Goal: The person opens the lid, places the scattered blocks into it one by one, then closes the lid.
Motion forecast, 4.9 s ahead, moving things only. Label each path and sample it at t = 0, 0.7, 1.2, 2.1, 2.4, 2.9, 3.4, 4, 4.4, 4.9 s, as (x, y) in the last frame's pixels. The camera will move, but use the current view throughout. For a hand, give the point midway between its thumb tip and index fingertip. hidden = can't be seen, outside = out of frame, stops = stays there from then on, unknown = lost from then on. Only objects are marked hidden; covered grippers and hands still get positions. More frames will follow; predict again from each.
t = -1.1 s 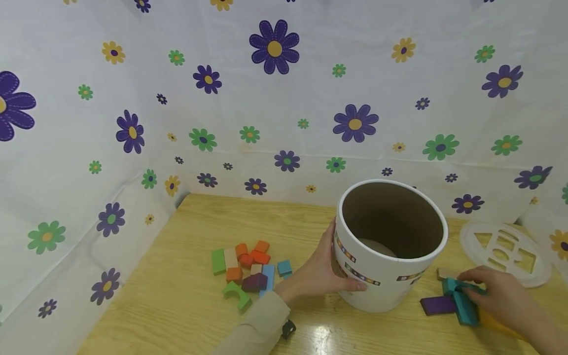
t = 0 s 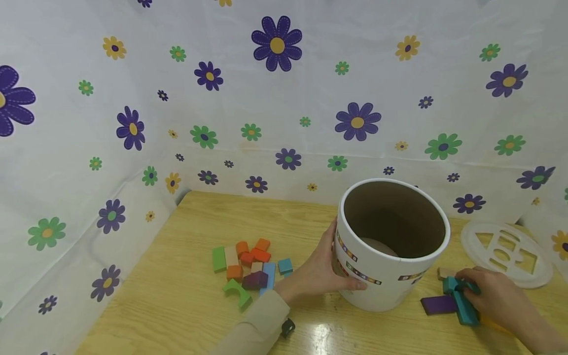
teal arch block: (458, 285) (460, 283) (471, 272) (486, 243) (479, 221) (436, 211) (424, 214) hidden hidden hidden
right hand: (439, 278) (441, 276) (448, 266) (466, 235) (466, 213) (424, 202) (410, 208) (449, 205) (456, 257) (461, 295)

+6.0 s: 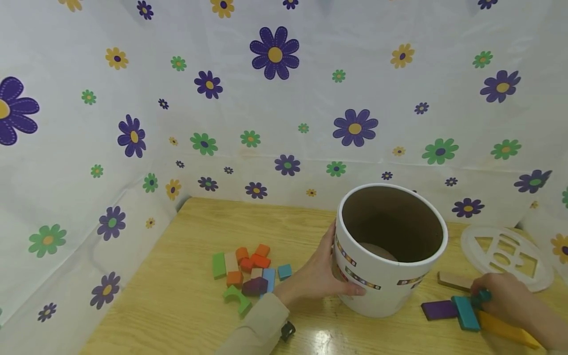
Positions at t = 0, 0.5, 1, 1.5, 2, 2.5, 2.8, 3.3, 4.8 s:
teal cube block: (481, 297) (480, 296) (484, 257) (464, 208) (416, 207) (404, 211) (399, 218) hidden hidden
right hand: (456, 294) (455, 294) (460, 258) (447, 211) (406, 214) (393, 219) (389, 218) (433, 210) (471, 289)

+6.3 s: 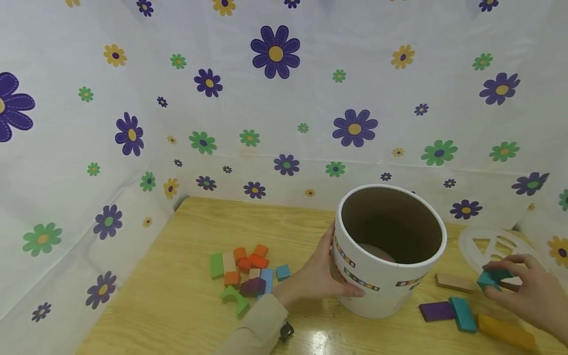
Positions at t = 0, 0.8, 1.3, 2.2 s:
teal arch block: (493, 279) (466, 225) (432, 214) hidden
right hand: (463, 273) (441, 233) (412, 225) (403, 215)

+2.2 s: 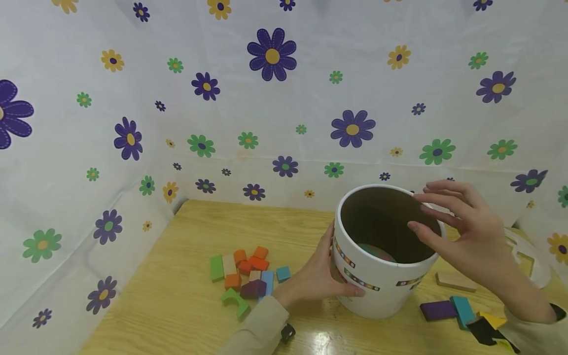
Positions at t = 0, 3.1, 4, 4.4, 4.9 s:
long yellow block: (493, 321) hidden (434, 204) (416, 205) (370, 248)

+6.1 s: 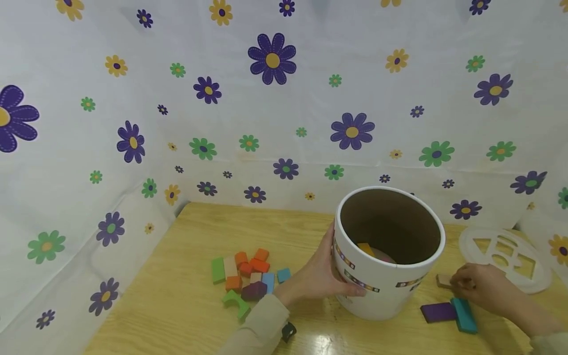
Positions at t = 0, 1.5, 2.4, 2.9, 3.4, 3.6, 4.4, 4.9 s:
plain wooden block: (448, 282) (448, 278) (465, 217) (453, 202) (419, 208) (413, 209) (385, 256) (385, 256)
right hand: (432, 281) (425, 274) (444, 216) (434, 196) (403, 204) (398, 205) (403, 203) (439, 239)

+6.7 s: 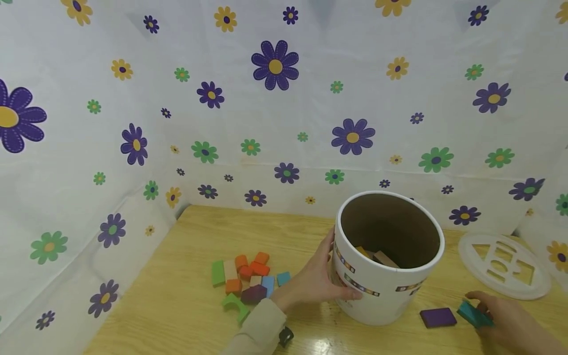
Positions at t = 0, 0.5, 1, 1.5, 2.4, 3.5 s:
teal rectangular block: (474, 315) (472, 313) (470, 266) (467, 231) (413, 218) hidden
right hand: (451, 310) (446, 306) (446, 262) (444, 227) (392, 218) (395, 213)

